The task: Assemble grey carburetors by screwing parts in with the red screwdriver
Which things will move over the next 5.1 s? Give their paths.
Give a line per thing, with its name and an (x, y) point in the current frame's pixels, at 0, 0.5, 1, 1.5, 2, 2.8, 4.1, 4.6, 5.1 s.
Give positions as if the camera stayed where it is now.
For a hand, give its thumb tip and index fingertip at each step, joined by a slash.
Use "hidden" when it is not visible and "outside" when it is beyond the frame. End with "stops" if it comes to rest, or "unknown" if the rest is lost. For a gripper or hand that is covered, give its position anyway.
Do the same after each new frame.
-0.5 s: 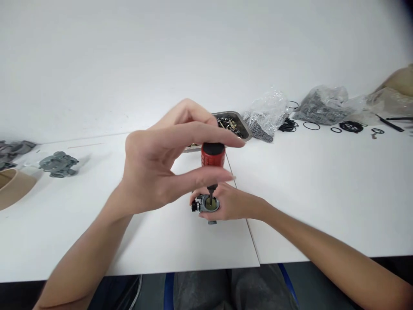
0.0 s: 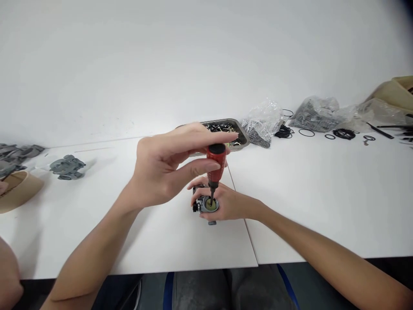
red-handled screwdriver: (214, 173) (211, 166) (210, 172) (212, 175) (210, 170) (206, 170) (211, 171) (209, 173) (213, 174)
left hand: (218, 169)/(238, 142) (217, 171)/(235, 150) (213, 164)/(236, 144) (214, 172)/(236, 151) (216, 175)/(233, 156) (211, 158)/(226, 137) (216, 165)/(238, 140) (215, 164)/(234, 141) (217, 168)/(240, 141)

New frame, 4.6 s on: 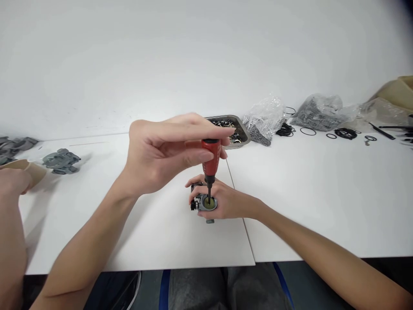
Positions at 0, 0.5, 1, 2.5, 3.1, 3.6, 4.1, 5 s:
red-handled screwdriver: (210, 171) (214, 171) (213, 171) (213, 168) (211, 165) (214, 168) (212, 170) (225, 160)
left hand: (217, 161)/(239, 135) (218, 165)/(246, 135) (216, 165)/(247, 140) (217, 160)/(246, 132) (233, 176)/(221, 148) (236, 183)/(212, 166) (222, 155)/(236, 152) (268, 153)/(220, 174)

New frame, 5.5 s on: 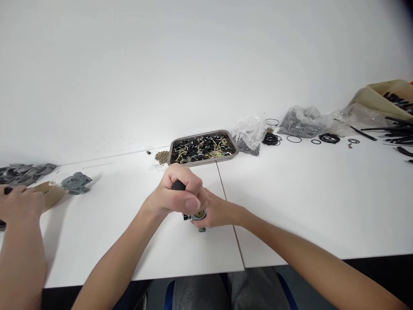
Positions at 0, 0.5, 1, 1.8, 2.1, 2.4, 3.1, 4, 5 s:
red-handled screwdriver: (181, 188) (194, 189) (189, 184) (184, 181) (197, 183) (188, 189) (190, 172) (188, 182) (191, 187)
left hand: (200, 205)/(175, 198) (222, 155)/(213, 158) (213, 182)/(214, 188) (182, 195)/(179, 196) (225, 170)/(219, 174) (204, 155)/(196, 172) (203, 144)/(205, 139) (209, 138)/(199, 146) (209, 145)/(203, 155)

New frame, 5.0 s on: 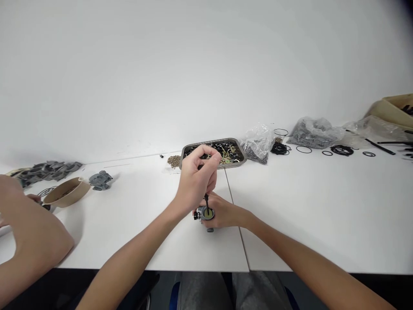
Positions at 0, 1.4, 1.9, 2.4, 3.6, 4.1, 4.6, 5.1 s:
red-handled screwdriver: (205, 187) (206, 190) (202, 184) (209, 191) (206, 190) (215, 183) (205, 184) (205, 183)
left hand: (221, 154)/(216, 161) (227, 170)/(227, 173) (221, 157)/(221, 155) (239, 169)/(234, 171) (228, 188)/(230, 181) (236, 170)/(231, 172) (210, 149)/(205, 172) (215, 149)/(209, 173)

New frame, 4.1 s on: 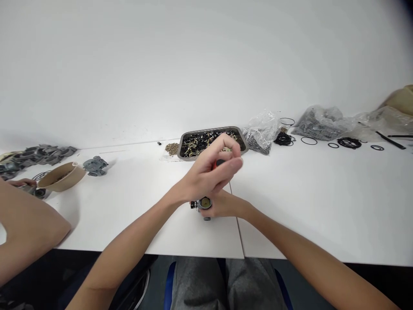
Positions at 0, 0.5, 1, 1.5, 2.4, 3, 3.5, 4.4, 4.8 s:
red-handled screwdriver: (216, 172) (204, 173) (204, 172) (206, 174) (203, 173) (208, 175) (207, 182) (205, 185) (195, 177)
left hand: (242, 159)/(235, 161) (212, 134)/(205, 160) (218, 134)/(209, 161) (217, 134)/(210, 161) (218, 134)/(208, 163) (217, 139)/(211, 165) (214, 139)/(210, 162) (211, 142)/(208, 167) (205, 152)/(192, 174)

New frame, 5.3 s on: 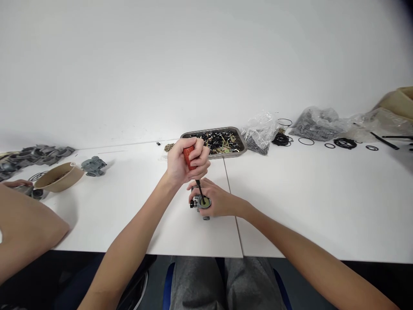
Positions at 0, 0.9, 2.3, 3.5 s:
red-handled screwdriver: (193, 168) (206, 181) (198, 184) (182, 177)
grey carburetor with brass valve: (202, 202) (202, 202) (202, 202) (274, 177)
left hand: (198, 141)/(190, 158) (222, 158)/(212, 170) (201, 158)/(189, 175) (169, 184)/(168, 180)
right hand: (202, 209)/(192, 204) (203, 210)/(192, 205) (203, 210)/(192, 204) (273, 181)/(271, 172)

